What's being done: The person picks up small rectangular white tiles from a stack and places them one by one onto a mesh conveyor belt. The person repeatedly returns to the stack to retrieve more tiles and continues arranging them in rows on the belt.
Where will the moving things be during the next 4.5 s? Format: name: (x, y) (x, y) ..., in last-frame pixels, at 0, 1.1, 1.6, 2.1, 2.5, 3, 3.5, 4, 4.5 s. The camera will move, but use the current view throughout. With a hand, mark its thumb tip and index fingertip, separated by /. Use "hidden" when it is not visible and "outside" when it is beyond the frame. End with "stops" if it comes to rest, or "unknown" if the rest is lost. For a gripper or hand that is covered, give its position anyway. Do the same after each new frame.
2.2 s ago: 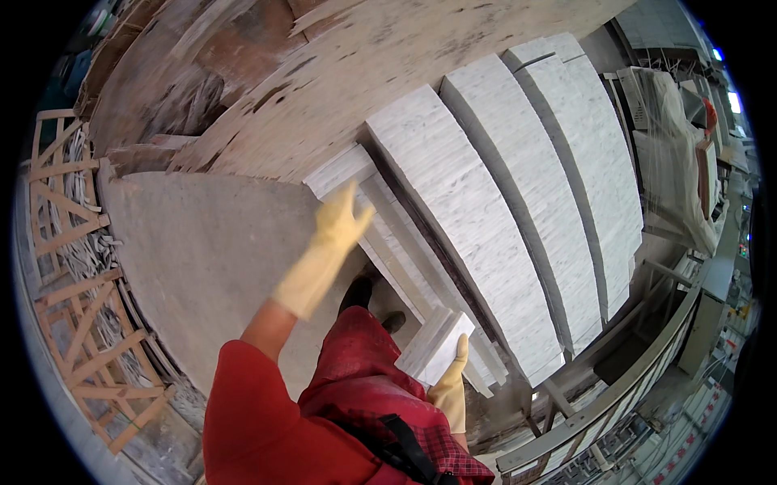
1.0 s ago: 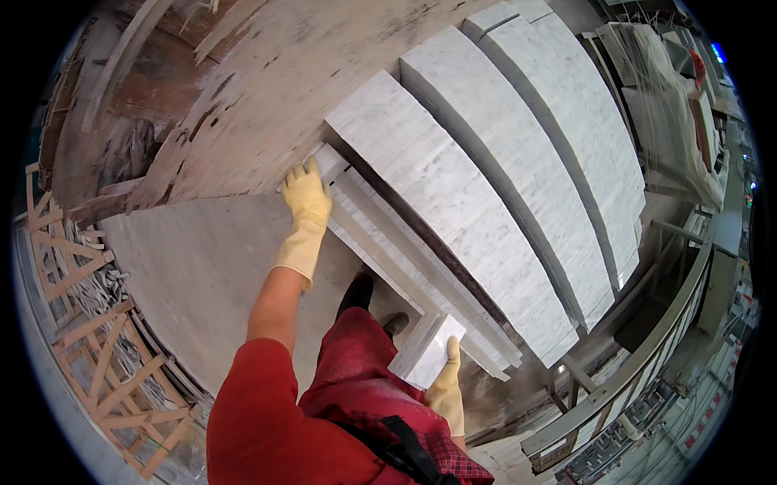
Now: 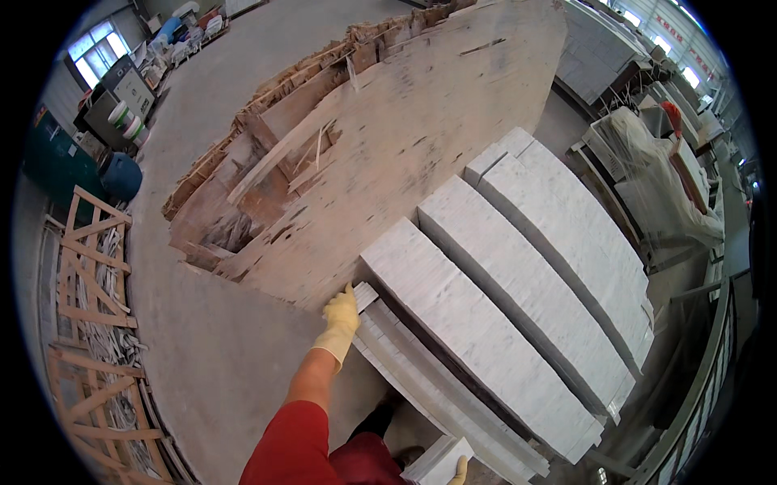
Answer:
stack of white marble tiles: (437, 463) outside outside hidden hidden hidden hidden hidden hidden
stack of white marble tiles: (344, 306) outside outside hidden hidden hidden outside outside hidden
left hand: (351, 317)/(344, 290) outside outside unknown
right hand: (484, 425)/(468, 417) outside unknown

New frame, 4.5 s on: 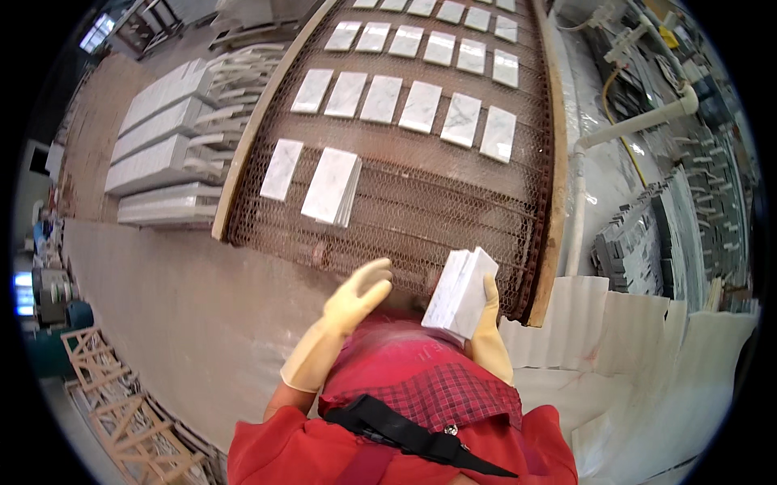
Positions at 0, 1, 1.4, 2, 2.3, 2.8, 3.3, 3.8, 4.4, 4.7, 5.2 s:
stack of white marble tiles: (460, 292) (372, 267) (367, 271) stops
thin stack of white marble tiles: hidden hidden hidden hidden hidden hidden (313, 207) (376, 220) (431, 265) (438, 276) (430, 281)
left hand: (386, 281)/(382, 259) (368, 279)/(367, 264) (368, 283)/(365, 264) (334, 243)/(312, 219) (355, 198)/(331, 165) (350, 187)/(324, 152) (319, 214)/(307, 183) (384, 248)/(363, 199) (362, 191)/(339, 154) (361, 189)/(342, 153) (352, 180)/(324, 142)
right hand: (493, 274)/(459, 262) (387, 263)/(392, 252) (365, 250)/(367, 221) (355, 248)/(361, 220) (356, 248)/(360, 220) (359, 248)/(364, 219) (360, 249)/(362, 220) (377, 228)/(390, 205) (444, 255)/(440, 248) (449, 267)/(447, 259) (441, 272)/(438, 263)

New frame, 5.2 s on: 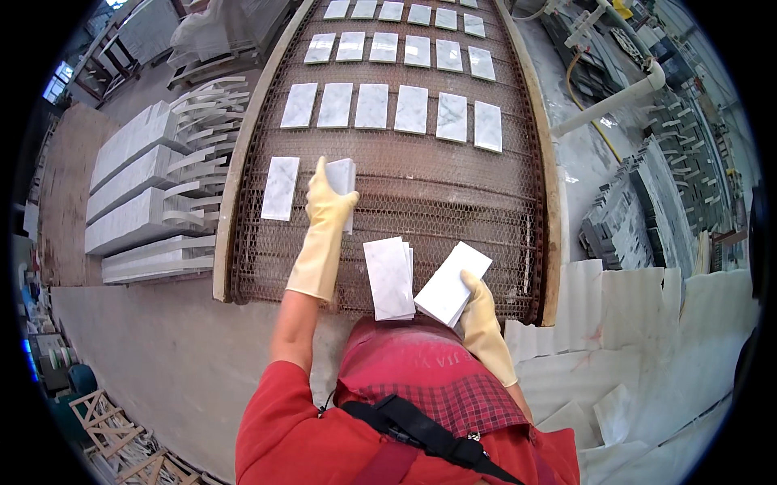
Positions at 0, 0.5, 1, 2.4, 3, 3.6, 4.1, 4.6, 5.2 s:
stack of white marble tiles: (338, 192) (319, 187) (282, 212) (287, 365) (316, 375) (323, 375) (325, 371) (323, 376) (320, 380)
thin stack of white marble tiles: (453, 284) (453, 293) (446, 285) (384, 192) (409, 192) (442, 198) (445, 208) stops
left hand: (353, 194)/(318, 158) (336, 192)/(313, 154) (294, 199)/(272, 180) (280, 360)/(272, 339) (308, 373)/(297, 347) (315, 373)/(302, 346) (320, 367)/(305, 338) (317, 373)/(304, 345) (313, 376)/(300, 352)
right hand: (465, 271)/(457, 265) (466, 283)/(458, 275) (460, 272)/(451, 265) (385, 178)/(386, 177) (416, 173)/(415, 177) (449, 180)/(447, 184) (449, 189)/(462, 175) (400, 192)/(419, 170) (388, 194)/(418, 160)

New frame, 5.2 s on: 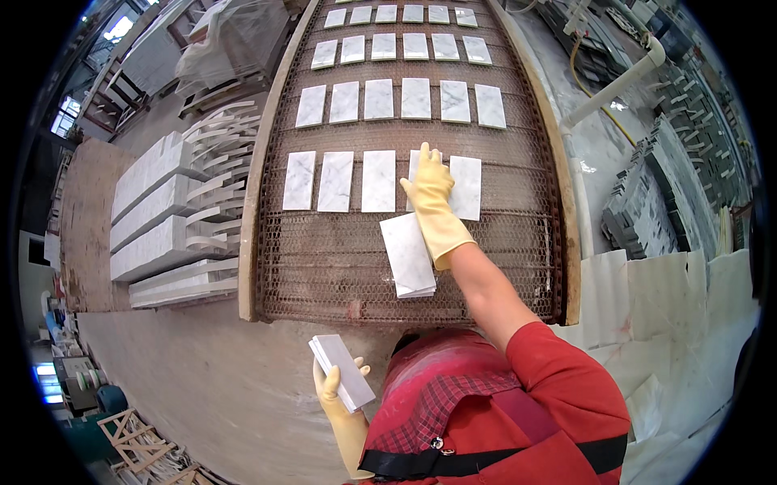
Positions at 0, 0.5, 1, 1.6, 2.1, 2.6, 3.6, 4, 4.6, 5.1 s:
stack of white marble tiles: (342, 372) (341, 365) (341, 363) (332, 338) (298, 285) (301, 286) (298, 284) (298, 277) stops
left hand: (334, 367)/(323, 346) (330, 361)/(321, 340) (327, 364)/(322, 337) (347, 335)/(314, 309) (318, 284)/(293, 257) (329, 283)/(303, 258) (315, 295)/(294, 275) (336, 296)/(315, 278) (357, 297)/(342, 274) (409, 251)/(388, 245)
right hand: (404, 182)/(429, 145) (410, 182)/(429, 149) (450, 214)/(451, 183) (458, 211)/(452, 184) (479, 280)/(472, 259) (475, 294)/(471, 270) (474, 307)/(470, 285) (473, 308)/(469, 286) (452, 313)/(449, 289) (463, 315)/(462, 292)

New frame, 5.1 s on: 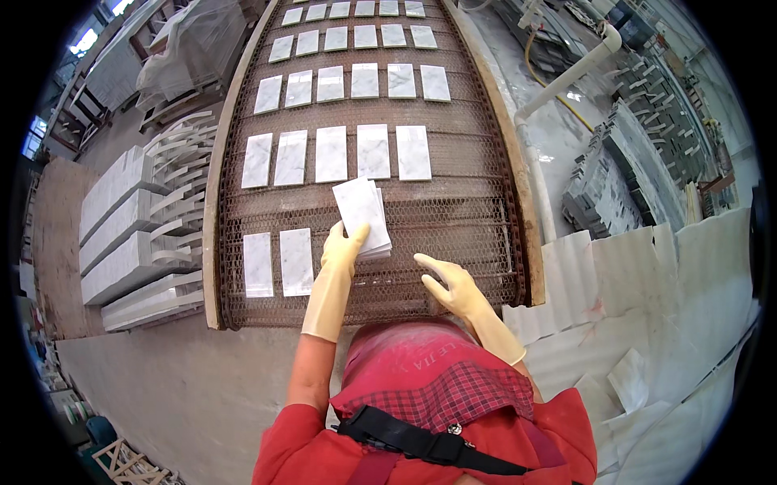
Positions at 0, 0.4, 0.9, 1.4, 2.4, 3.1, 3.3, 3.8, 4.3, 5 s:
stack of white marble tiles: (362, 217) (365, 213) (356, 209) (345, 232) (340, 295) (337, 334) (357, 318) (359, 300) (331, 316) (370, 285)
white marble tile: hidden hidden hidden hidden (435, 160) (446, 137) stops
white marble tile: hidden hidden hidden hidden hidden hidden hidden (389, 285) (413, 231) (413, 228)
left hand: (365, 223)/(345, 222) (358, 225)/(346, 228) (335, 216)/(332, 218) (327, 241)/(331, 235) (331, 322)/(344, 300) (340, 357)/(342, 335) (364, 344)/(363, 313) (367, 327)/(363, 295) (342, 341)/(342, 309) (374, 311)/(378, 283)
right hand: (425, 278)/(420, 256) (392, 238)/(399, 221) (334, 239)/(353, 217) (374, 240)/(380, 227) (448, 171)/(445, 178) (452, 159)/(453, 157) (408, 270)/(398, 271) (396, 280)/(392, 276) (425, 217)/(428, 219) (397, 277)/(389, 280)

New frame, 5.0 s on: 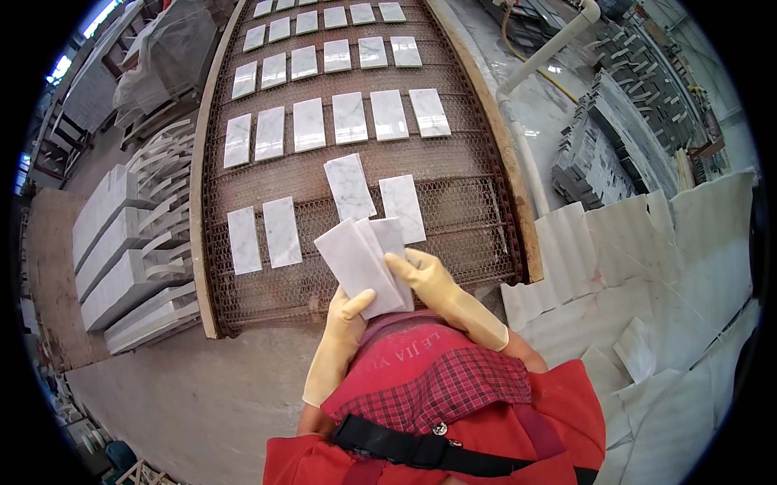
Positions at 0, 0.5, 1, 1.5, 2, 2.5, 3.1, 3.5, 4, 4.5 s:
stack of white marble tiles: (361, 267) (348, 287) (373, 281) (448, 266) (485, 293) (491, 298) (492, 303) (489, 306) (490, 308) (481, 304)
white marble tile: (391, 255) (444, 204) (444, 204) (444, 204) (444, 204) (438, 203) (449, 200) stops
left hand: (368, 294)/(370, 265) (357, 308)/(363, 281) (378, 305)/(383, 275) (440, 261)/(435, 252) (433, 211)/(420, 188) (450, 204)/(433, 179) (457, 197)/(440, 178) (405, 205)/(389, 184) (418, 203)/(405, 179) (421, 199)/(410, 179)
right hand: (388, 256)/(381, 261) (448, 192)/(453, 200) (392, 281)/(386, 286) (455, 262)/(437, 258) (492, 289)/(482, 285) (496, 296)/(489, 290) (497, 302)/(489, 296) (493, 305)/(486, 300) (494, 306)/(487, 300) (483, 302)/(477, 296)

